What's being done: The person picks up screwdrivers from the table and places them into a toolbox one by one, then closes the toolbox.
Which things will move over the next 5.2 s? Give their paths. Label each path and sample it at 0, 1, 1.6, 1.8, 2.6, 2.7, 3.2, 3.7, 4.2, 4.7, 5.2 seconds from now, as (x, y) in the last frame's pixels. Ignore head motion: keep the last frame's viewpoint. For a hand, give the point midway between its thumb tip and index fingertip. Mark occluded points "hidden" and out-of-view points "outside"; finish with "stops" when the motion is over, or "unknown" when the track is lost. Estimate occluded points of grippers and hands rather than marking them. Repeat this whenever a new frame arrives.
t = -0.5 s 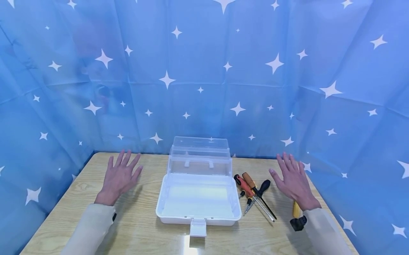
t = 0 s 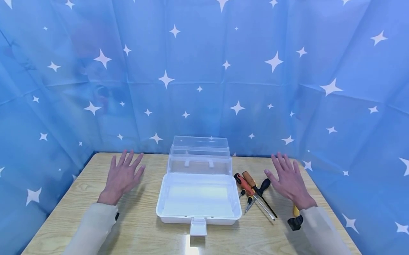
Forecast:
left hand: (147, 161) (150, 160) (152, 156) (153, 155) (161, 152) (162, 151) (170, 153) (175, 153) (177, 153) stops
right hand: (275, 164) (271, 167) (268, 170) (268, 170) (267, 170) (266, 170) (260, 172) (256, 174) (253, 175) stops

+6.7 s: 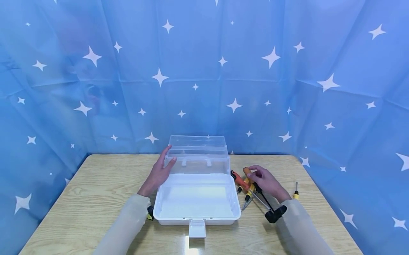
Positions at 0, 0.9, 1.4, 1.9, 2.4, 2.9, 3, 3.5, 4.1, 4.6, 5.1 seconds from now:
wooden-handled screwdriver with black shaft: (251, 176) (252, 169) (250, 165) (248, 163) (242, 163) (233, 164) (231, 164) (221, 167) (207, 176) (197, 185) (191, 192)
right hand: (252, 172) (255, 165) (253, 162) (251, 161) (245, 161) (236, 162) (234, 163) (224, 166) (208, 176) (198, 185) (193, 191)

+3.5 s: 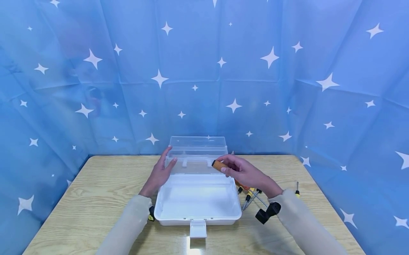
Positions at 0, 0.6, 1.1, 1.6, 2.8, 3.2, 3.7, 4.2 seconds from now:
wooden-handled screwdriver with black shaft: (221, 167) (206, 176) (197, 185) (191, 192) (183, 200) (183, 201) (184, 207) (184, 208)
right hand: (224, 166) (208, 176) (198, 185) (193, 191) (185, 201) (185, 202) (185, 207) (186, 209)

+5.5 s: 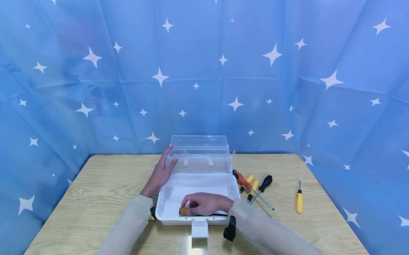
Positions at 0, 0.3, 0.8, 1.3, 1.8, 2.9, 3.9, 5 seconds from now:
right hand: (189, 212) (190, 212) (190, 213) (191, 212) (195, 210) (203, 206) (220, 186) (243, 168)

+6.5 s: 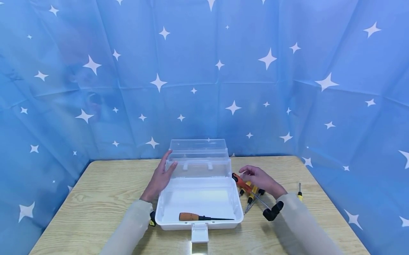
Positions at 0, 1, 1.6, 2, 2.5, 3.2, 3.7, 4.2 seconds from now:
red and black handled screwdriver: (246, 187) (244, 185) (244, 185) (244, 185) (245, 185) (247, 179) (247, 173) (250, 167)
right hand: (246, 175) (244, 181) (245, 180) (246, 179) (248, 178) (251, 173) (250, 169) (254, 164)

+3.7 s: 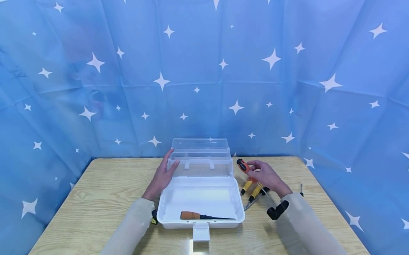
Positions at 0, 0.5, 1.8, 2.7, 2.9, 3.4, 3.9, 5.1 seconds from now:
red and black handled screwdriver: (249, 173) (252, 167) (256, 159) (249, 158) (247, 158) (243, 160) (236, 163) (217, 170)
right hand: (252, 169) (256, 164) (259, 156) (252, 154) (250, 154) (247, 156) (240, 159) (220, 167)

